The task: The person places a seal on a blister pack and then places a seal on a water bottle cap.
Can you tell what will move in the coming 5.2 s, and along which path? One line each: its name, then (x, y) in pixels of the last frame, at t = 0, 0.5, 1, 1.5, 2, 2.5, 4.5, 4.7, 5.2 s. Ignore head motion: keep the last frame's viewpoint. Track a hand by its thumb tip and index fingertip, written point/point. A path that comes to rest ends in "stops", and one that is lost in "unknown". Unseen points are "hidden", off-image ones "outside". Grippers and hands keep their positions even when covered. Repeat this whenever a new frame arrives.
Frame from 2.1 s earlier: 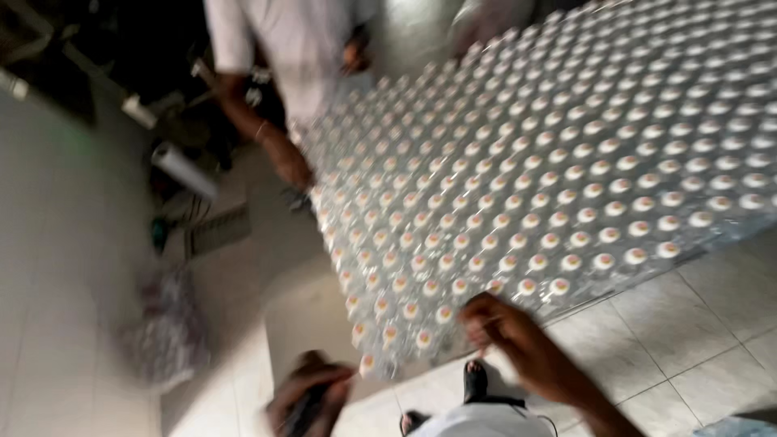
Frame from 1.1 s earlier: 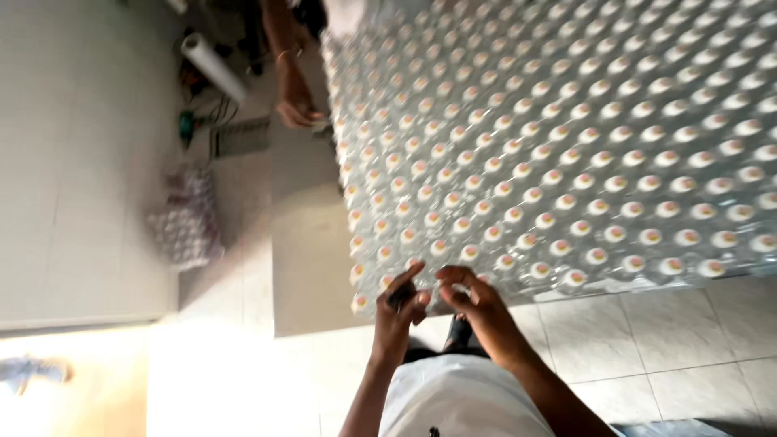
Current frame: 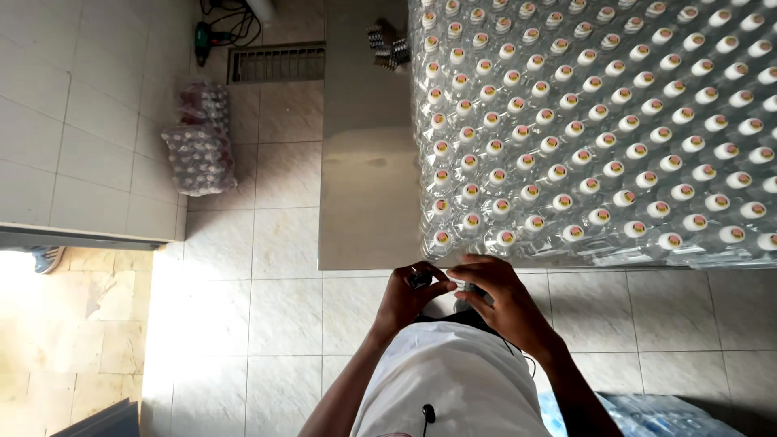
bunch of black-printed plastic seals: (420, 279) (416, 243) (414, 229) (406, 223) (410, 231) (410, 242) (417, 242) (418, 245) (412, 243)
clear plastic cap seal: (460, 286) (449, 242) (446, 235) (435, 229) stops
left hand: (455, 287)/(447, 283) (443, 238)/(445, 234) (441, 227)/(444, 228) (431, 216)/(434, 221) (436, 228)/(436, 223) (442, 241)/(442, 225) (446, 244)/(440, 224) (448, 244)/(440, 223) (442, 247)/(432, 225)
right hand: (459, 295)/(449, 272) (459, 239)/(456, 231) (446, 224)/(448, 224) (442, 228)/(444, 229) (439, 236)/(443, 236) (447, 246)/(438, 230) outside outside unknown

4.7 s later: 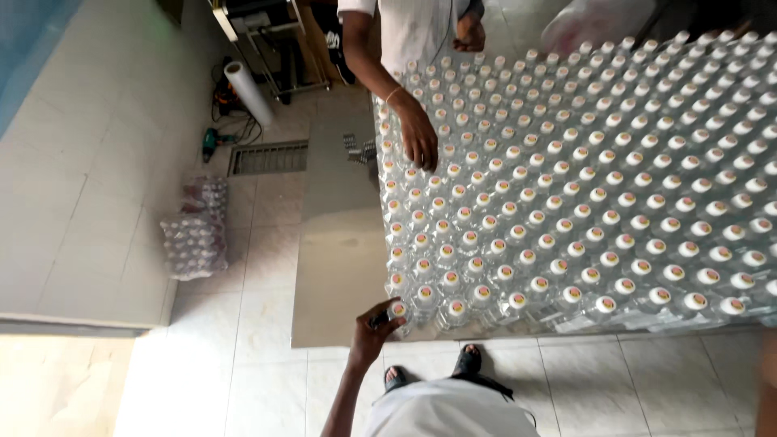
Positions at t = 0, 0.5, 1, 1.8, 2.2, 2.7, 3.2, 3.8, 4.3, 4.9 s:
bunch of black-printed plastic seals: (379, 320) (374, 319) (355, 317) (378, 322) (384, 315) (384, 282) (383, 289) (362, 284) (365, 289) (371, 289)
clear plastic cap seal: hidden hidden hidden hidden (404, 305) (409, 275) (404, 280) (388, 277) (389, 284) (391, 282)
left hand: (405, 318)/(399, 298) (402, 322)/(393, 301) (372, 317)/(370, 299) (375, 305)/(382, 302) (377, 301)/(386, 299) (396, 275)/(403, 278) (398, 279)/(399, 282) (383, 277)/(381, 275) (385, 284)/(385, 277) (394, 287)/(392, 275)

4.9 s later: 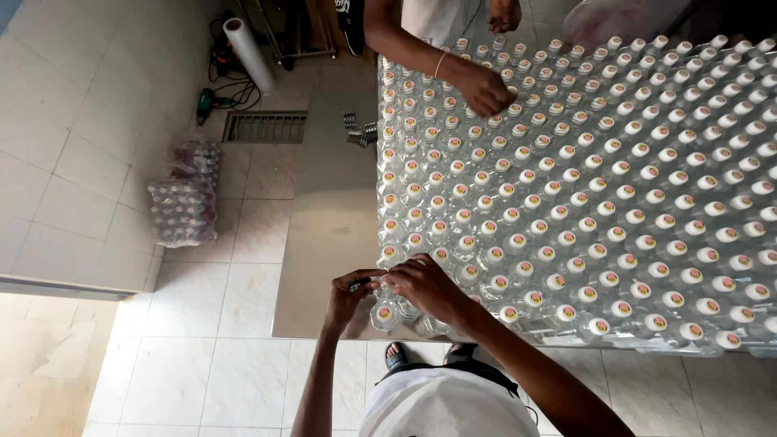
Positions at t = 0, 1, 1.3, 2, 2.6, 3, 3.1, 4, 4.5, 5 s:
bunch of black-printed plastic seals: (359, 284) (355, 290) (354, 290) (356, 292) (354, 285) (356, 285) (356, 284) (355, 289) (355, 293) (328, 304)
left hand: (383, 284)/(382, 272) (379, 290)/(377, 276) (376, 286)/(375, 274) (376, 288)/(376, 275) (375, 286)/(376, 273) (375, 285)/(376, 272) (374, 285)/(376, 272) (375, 288)/(374, 271) (374, 288)/(374, 274) (344, 294)/(345, 286)
right hand: (393, 290)/(389, 281) (383, 293)/(370, 269) (382, 292)/(376, 274) (380, 283)/(373, 267) (383, 283)/(380, 273) (379, 278)/(382, 277) (379, 280)/(383, 279) (385, 293)/(376, 272) (381, 290)/(366, 267) (385, 292)/(368, 271)

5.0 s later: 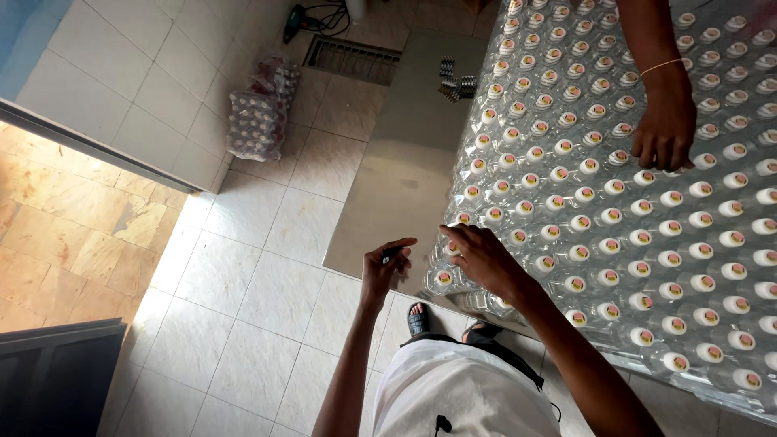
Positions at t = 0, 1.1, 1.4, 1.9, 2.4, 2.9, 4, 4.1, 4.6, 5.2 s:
bunch of black-printed plastic seals: (391, 254) (429, 259) (433, 255) (433, 241) (443, 199) (435, 203) (418, 207) (410, 205) (413, 222) (445, 231)
clear plastic cap seal: hidden hidden hidden (459, 230) (464, 205) (461, 212) stops
left hand: (409, 249)/(412, 242) (411, 237)/(435, 232) (417, 238)/(434, 232) (431, 223)/(439, 218) (460, 205)/(461, 209) (460, 204)/(455, 199) (438, 205)/(439, 196) (429, 200)/(432, 195) (415, 200)/(428, 194) (438, 211)/(453, 202)
right hand: (452, 259)/(439, 233) (434, 254)/(438, 248) (445, 252)/(451, 237) (468, 232)/(470, 220) (469, 210)/(471, 204) (467, 209)/(474, 208) (461, 229)/(453, 215) (461, 229)/(452, 215) (459, 225)/(452, 208) (451, 231)/(458, 221)

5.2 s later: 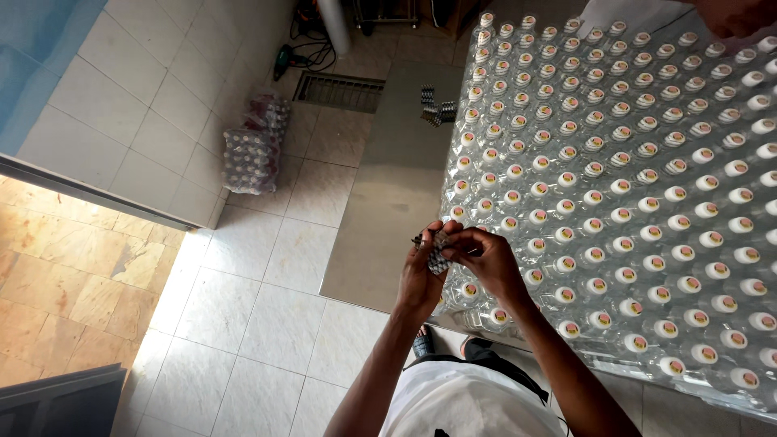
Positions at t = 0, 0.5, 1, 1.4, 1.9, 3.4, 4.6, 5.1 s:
bunch of black-printed plastic seals: (435, 251) (455, 225) (439, 208) (430, 199) (430, 210) (412, 219) (456, 233) (462, 221)
clear plastic cap seal: hidden (478, 226) (466, 209) (460, 199) (455, 209) hidden hidden hidden
left hand: (427, 233)/(440, 223) (472, 217)/(475, 222) (461, 216)/(459, 210) (452, 200)/(450, 194) (448, 215)/(449, 200) (403, 198)/(418, 193) (446, 209)/(462, 213) (468, 210)/(473, 204)
right hand: (440, 251)/(447, 241) (483, 229)/(486, 219) (469, 214)/(472, 210) (466, 200)/(471, 200) (460, 217)/(458, 206) (442, 209)/(442, 199) (461, 216)/(460, 198) (488, 208)/(490, 198)

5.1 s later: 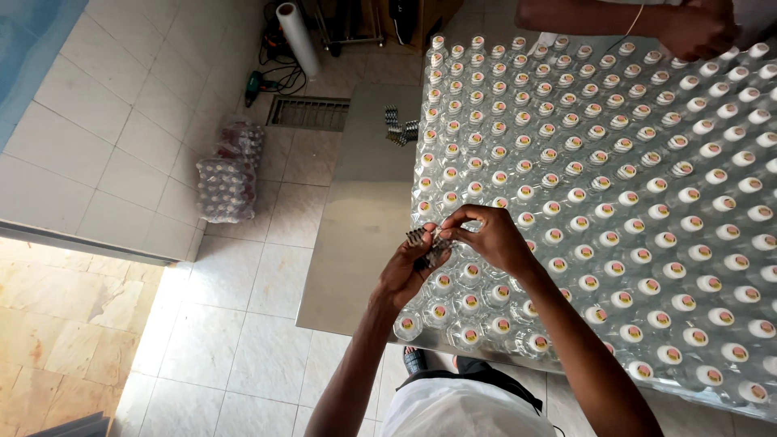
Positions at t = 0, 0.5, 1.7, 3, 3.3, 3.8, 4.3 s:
bunch of black-printed plastic seals: (424, 246) (423, 254) (449, 321) (452, 337) (447, 342) stops
clear plastic cap seal: (439, 234) (444, 241) (470, 321) (471, 338) stops
left hand: (428, 235)/(434, 229) (434, 253)/(432, 236) (470, 319)/(468, 317) (470, 333)/(472, 326) (468, 340)/(470, 330) (467, 343)/(469, 326) (465, 345)/(462, 323)
right hand: (444, 234)/(444, 225) (448, 234)/(450, 222) (473, 325)/(466, 312) (477, 341)/(473, 335) (475, 352)/(464, 334) (475, 347)/(462, 318) (473, 349)/(462, 321)

